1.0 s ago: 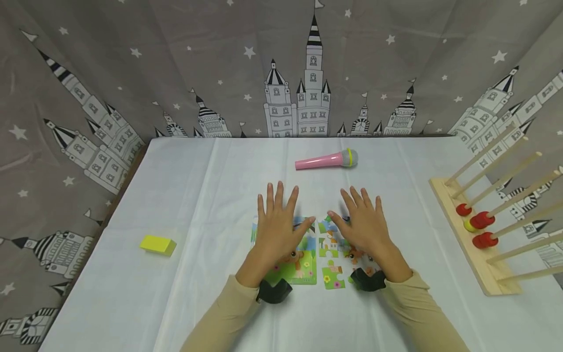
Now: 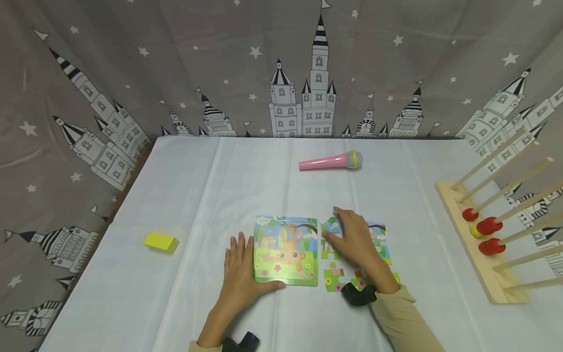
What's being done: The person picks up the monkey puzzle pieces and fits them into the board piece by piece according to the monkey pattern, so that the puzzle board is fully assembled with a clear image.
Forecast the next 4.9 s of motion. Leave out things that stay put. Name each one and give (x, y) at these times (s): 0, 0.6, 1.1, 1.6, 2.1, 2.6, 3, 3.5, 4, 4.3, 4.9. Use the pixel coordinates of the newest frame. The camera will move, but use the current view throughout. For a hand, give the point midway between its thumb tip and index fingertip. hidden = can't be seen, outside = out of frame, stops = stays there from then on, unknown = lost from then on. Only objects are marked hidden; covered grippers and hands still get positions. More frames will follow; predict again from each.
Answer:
blue corner puzzle piece with green leaves: (332, 226) (331, 226) (331, 225) (330, 227) (330, 228) (301, 230) (270, 232) (269, 225) stops
right hand: (318, 220) (317, 225) (314, 225) (308, 226) (308, 227) (281, 229) (250, 232) (251, 220) (253, 224) stops

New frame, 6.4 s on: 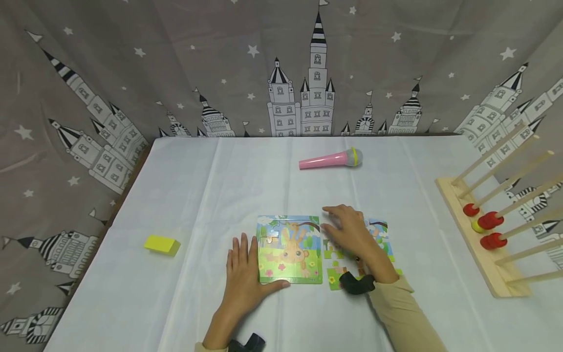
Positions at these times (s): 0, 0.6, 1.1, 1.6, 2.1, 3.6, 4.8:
blue edge puzzle piece with branch and monkey paw: (354, 227) (354, 227) (355, 226) (355, 225) (353, 229) (298, 224) (288, 227)
right hand: (310, 217) (343, 219) (343, 223) (342, 222) (336, 228) (285, 221) (273, 225)

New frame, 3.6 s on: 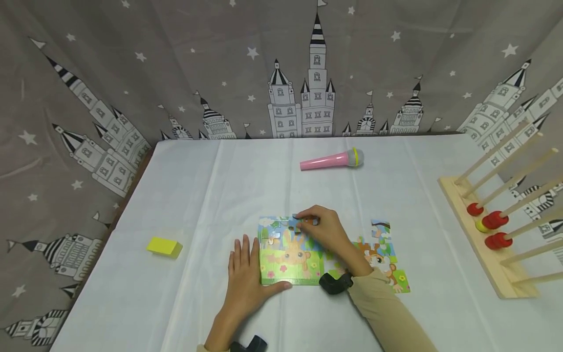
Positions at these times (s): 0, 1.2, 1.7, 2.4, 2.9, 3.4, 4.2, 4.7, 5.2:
blue edge puzzle piece with branch and monkey paw: (299, 225) (289, 229) stops
right hand: (286, 222) (275, 226) (274, 226) (275, 228) (265, 246) unknown

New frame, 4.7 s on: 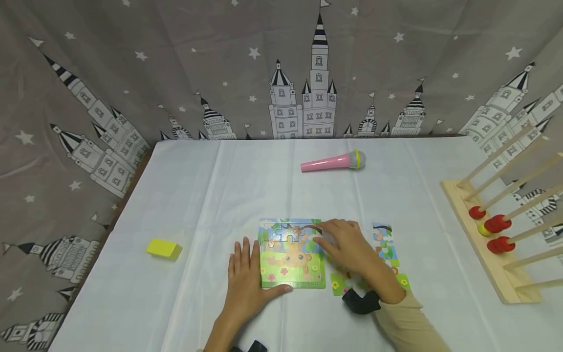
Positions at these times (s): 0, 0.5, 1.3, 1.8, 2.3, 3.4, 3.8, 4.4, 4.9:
blue corner puzzle piece with curved branch: (383, 233) (383, 233) (382, 232) (383, 232) (381, 231) (369, 233) (336, 229) (309, 231) (309, 232)
right hand: (305, 232) (374, 221) (369, 230) (370, 232) (364, 229) (348, 230) (317, 227) (293, 227) (294, 229)

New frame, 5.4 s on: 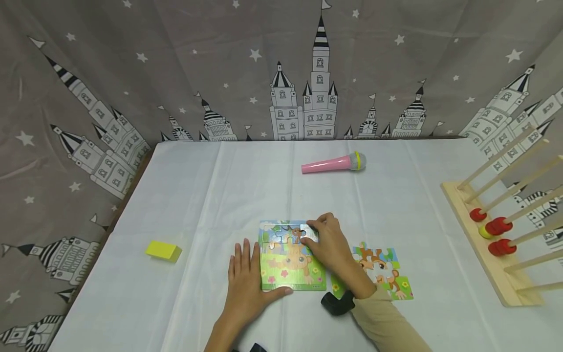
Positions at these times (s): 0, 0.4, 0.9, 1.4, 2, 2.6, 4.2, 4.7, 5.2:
right hand: (294, 231) (294, 232) (294, 230) (294, 230) (306, 227) (329, 243) (331, 255) (330, 249) (321, 246)

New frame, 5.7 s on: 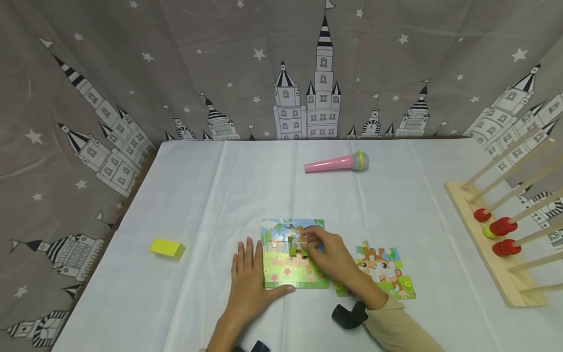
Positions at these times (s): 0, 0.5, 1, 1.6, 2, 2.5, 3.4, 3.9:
green and blue edge puzzle piece with small tree: (298, 245) (277, 246) (276, 249) stops
right hand: (290, 240) (269, 241) (267, 243) (267, 242) (265, 252) (255, 270) (270, 259) (329, 243)

